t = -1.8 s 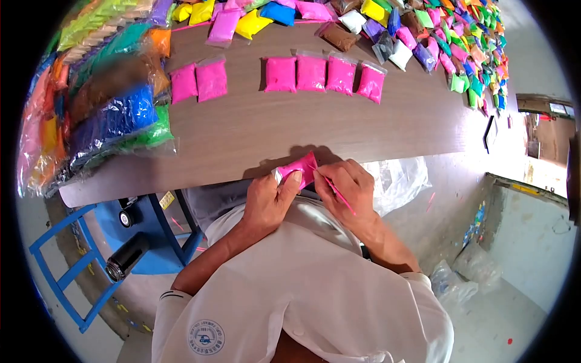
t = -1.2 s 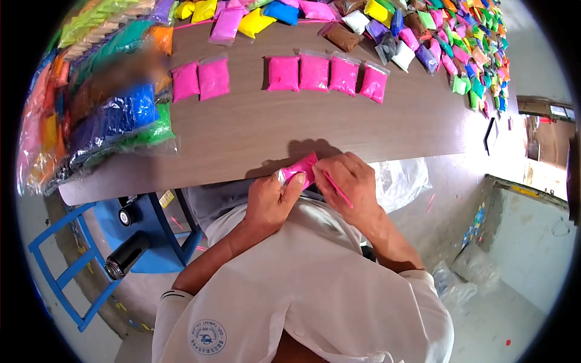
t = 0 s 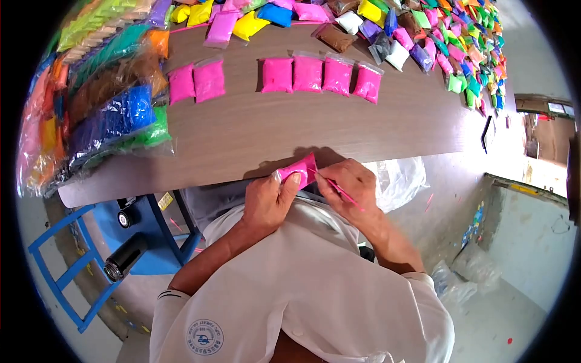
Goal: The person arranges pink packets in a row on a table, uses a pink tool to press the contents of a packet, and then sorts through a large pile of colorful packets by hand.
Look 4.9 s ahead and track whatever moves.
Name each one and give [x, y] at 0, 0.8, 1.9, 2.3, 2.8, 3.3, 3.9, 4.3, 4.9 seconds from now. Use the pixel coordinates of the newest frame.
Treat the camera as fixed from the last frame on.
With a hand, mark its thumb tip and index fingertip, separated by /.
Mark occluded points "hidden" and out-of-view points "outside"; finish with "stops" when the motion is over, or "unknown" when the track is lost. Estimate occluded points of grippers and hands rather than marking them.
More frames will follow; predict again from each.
pink clay packet: [300, 171] [298, 170] [296, 168] [324, 188] [405, 105] [389, 92] stops
pink clay packet: [277, 75] [277, 75] [277, 75] [277, 75] [277, 75] [277, 75] [277, 75] [272, 73] [278, 140]
thin pink sculpting tool: [340, 190] [341, 188] [335, 191] [363, 179] [434, 137] [428, 133] [374, 133] [284, 108] [319, 167]
left hand: [298, 176]/[290, 178] [295, 174]/[288, 183] [294, 174]/[290, 182] [330, 193]/[322, 191] [285, 144]/[284, 164] [290, 147]/[285, 164] [291, 151]/[277, 165] [250, 132]/[266, 158] [270, 130]/[283, 142]
right hand: [319, 174]/[324, 174] [320, 174]/[327, 174] [315, 180]/[319, 176] [339, 166]/[337, 153] [418, 111]/[411, 114] [417, 108]/[418, 107] [354, 96]/[364, 88] [274, 91]/[274, 64] [297, 155]/[289, 131]

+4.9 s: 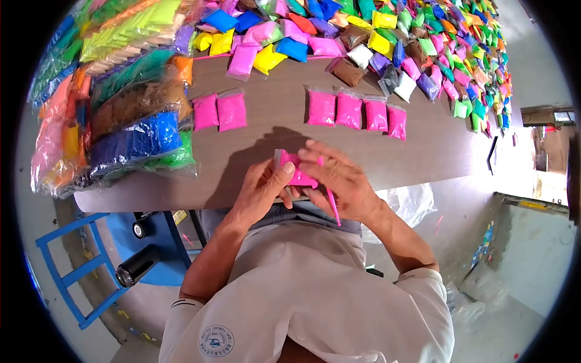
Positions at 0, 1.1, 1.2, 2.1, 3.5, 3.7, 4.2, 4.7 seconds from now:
pink clay packet: [295, 171] [289, 205] [290, 208] [294, 198] [303, 194] stops
thin pink sculpting tool: [330, 197] [339, 207] [338, 206] [331, 213] [348, 215] [335, 216] [350, 209] [341, 222]
left hand: [288, 163]/[299, 172] [284, 203]/[290, 210] [284, 205]/[290, 214] [295, 207]/[297, 211] [301, 201]/[302, 217] [303, 201]/[303, 218] [304, 201]/[304, 213] [305, 203]/[304, 211]
right hand: [312, 185]/[305, 165] [316, 204]/[309, 197] [315, 204]/[307, 197] [309, 202]/[314, 201] [331, 199]/[337, 200] [322, 199]/[327, 202] [332, 194]/[338, 200] [325, 205]/[330, 210]

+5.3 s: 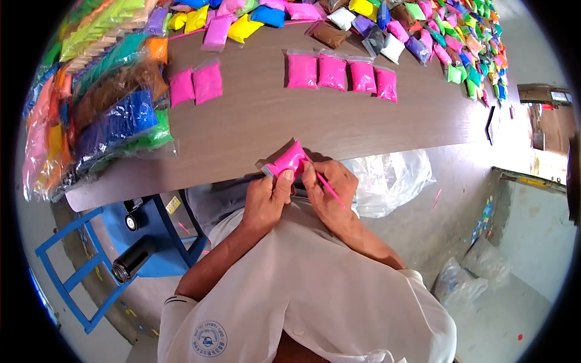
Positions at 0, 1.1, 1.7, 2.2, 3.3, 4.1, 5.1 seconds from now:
pink clay packet: [386, 84] [386, 84] [386, 84] [386, 84] [386, 84] [386, 84] [362, 69]
pink clay packet: [289, 161] [290, 162] [291, 163] [280, 183] [241, 71] [234, 73] [234, 73]
pink clay packet: [301, 71] [301, 71] [301, 71] [301, 71] [301, 71] [277, 69] [262, 69]
pink clay packet: [332, 72] [332, 72] [332, 72] [332, 72] [332, 72] [306, 63] [292, 65]
pink clay packet: [362, 76] [362, 76] [362, 76] [362, 76] [362, 76] [362, 76] [337, 69]
thin pink sculpting tool: [325, 184] [383, 169] [438, 105] [437, 91] stops
left hand: [289, 172]/[290, 184] [285, 172]/[288, 193] [286, 168]/[284, 198] [271, 177]/[271, 202] [219, 130]/[210, 149] [220, 130]/[212, 149] [223, 131]/[216, 148]
right hand: [308, 166]/[315, 172] [369, 150]/[373, 149] [431, 104]/[435, 91] [291, 195]/[294, 183] [241, 85]/[242, 73] [286, 85]/[289, 66] [345, 87]/[353, 68]

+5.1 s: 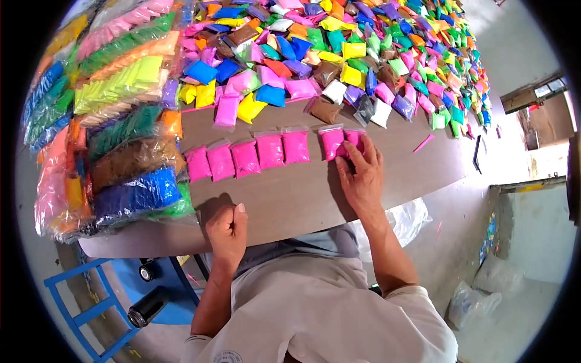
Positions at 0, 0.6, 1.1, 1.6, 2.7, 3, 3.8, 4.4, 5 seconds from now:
pink clay packet: [355, 140] [341, 135] [339, 137] [347, 142] stops
pink clay packet: [296, 146] [296, 146] [296, 146] [292, 140] [304, 189] [304, 187] [303, 187] [304, 188] [308, 189]
pink clay packet: [333, 143] [320, 142] [321, 141] hidden [324, 146] stops
left hand: [241, 207]/[236, 221] [272, 205]/[258, 221] [322, 195]/[304, 204] [312, 191]/[299, 201] [308, 183]/[312, 192] [308, 180]/[313, 192] [304, 176]/[311, 197] [310, 181]/[310, 196] [317, 187]/[311, 198]
right hand: [342, 161]/[347, 143] [325, 154]/[330, 132] [326, 145]/[330, 132] [291, 136]/[298, 128] [323, 191]/[324, 195] [324, 187]/[324, 195] [333, 185]/[323, 192] [331, 188]/[326, 192] [334, 189]/[327, 194]

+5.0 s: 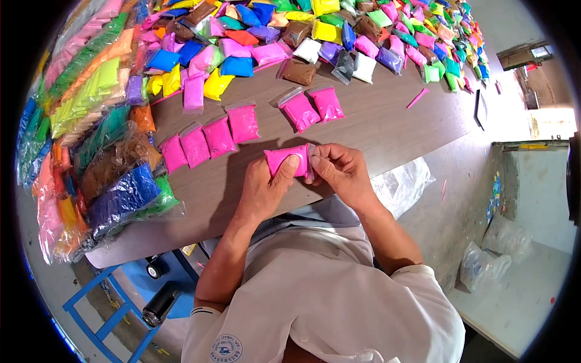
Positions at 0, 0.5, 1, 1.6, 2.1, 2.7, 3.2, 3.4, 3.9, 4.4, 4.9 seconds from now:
pink clay packet: [287, 162] [289, 161] [288, 161] [288, 160] [286, 159] [287, 160] [286, 159] [285, 159] [290, 164] [267, 119] [266, 113]
left hand: [294, 158]/[293, 171] [296, 159]/[294, 167] [297, 159]/[296, 165] [295, 155]/[293, 171] [291, 154]/[295, 163] [292, 155]/[294, 168] [293, 156]/[294, 167] [293, 156]/[294, 168] [298, 160]/[298, 166] [299, 171]/[283, 180] [299, 170]/[286, 179]
right hand: [314, 157]/[308, 164] [314, 162]/[308, 169] [315, 161]/[307, 168] [313, 156]/[314, 166] [317, 145]/[309, 164] [313, 165]/[310, 166] [311, 155]/[309, 166] [307, 158]/[306, 168] [306, 159]/[299, 164] [266, 107]/[262, 98] [303, 118]/[302, 103]

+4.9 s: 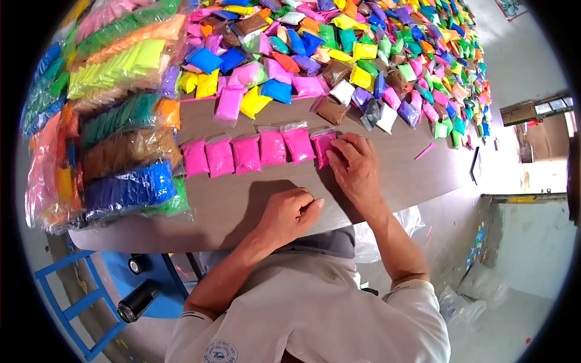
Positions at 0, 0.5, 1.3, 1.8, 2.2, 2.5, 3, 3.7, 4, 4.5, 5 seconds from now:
left hand: [320, 202]/[306, 208] [320, 203]/[303, 210] [314, 203]/[312, 198] [311, 205]/[308, 198] [315, 204]/[313, 196] [321, 204]/[312, 209] [336, 209]/[322, 214] [375, 212]/[361, 213] stops
right hand: [330, 155]/[334, 142] [302, 158]/[306, 135] [279, 202]/[270, 170] [232, 207]/[237, 165] [275, 191]/[288, 153] [326, 174]/[342, 149] [359, 154]/[365, 139] [356, 84]/[365, 70] [371, 61]/[380, 47] [415, 67]/[418, 60] [303, 29]/[309, 8]

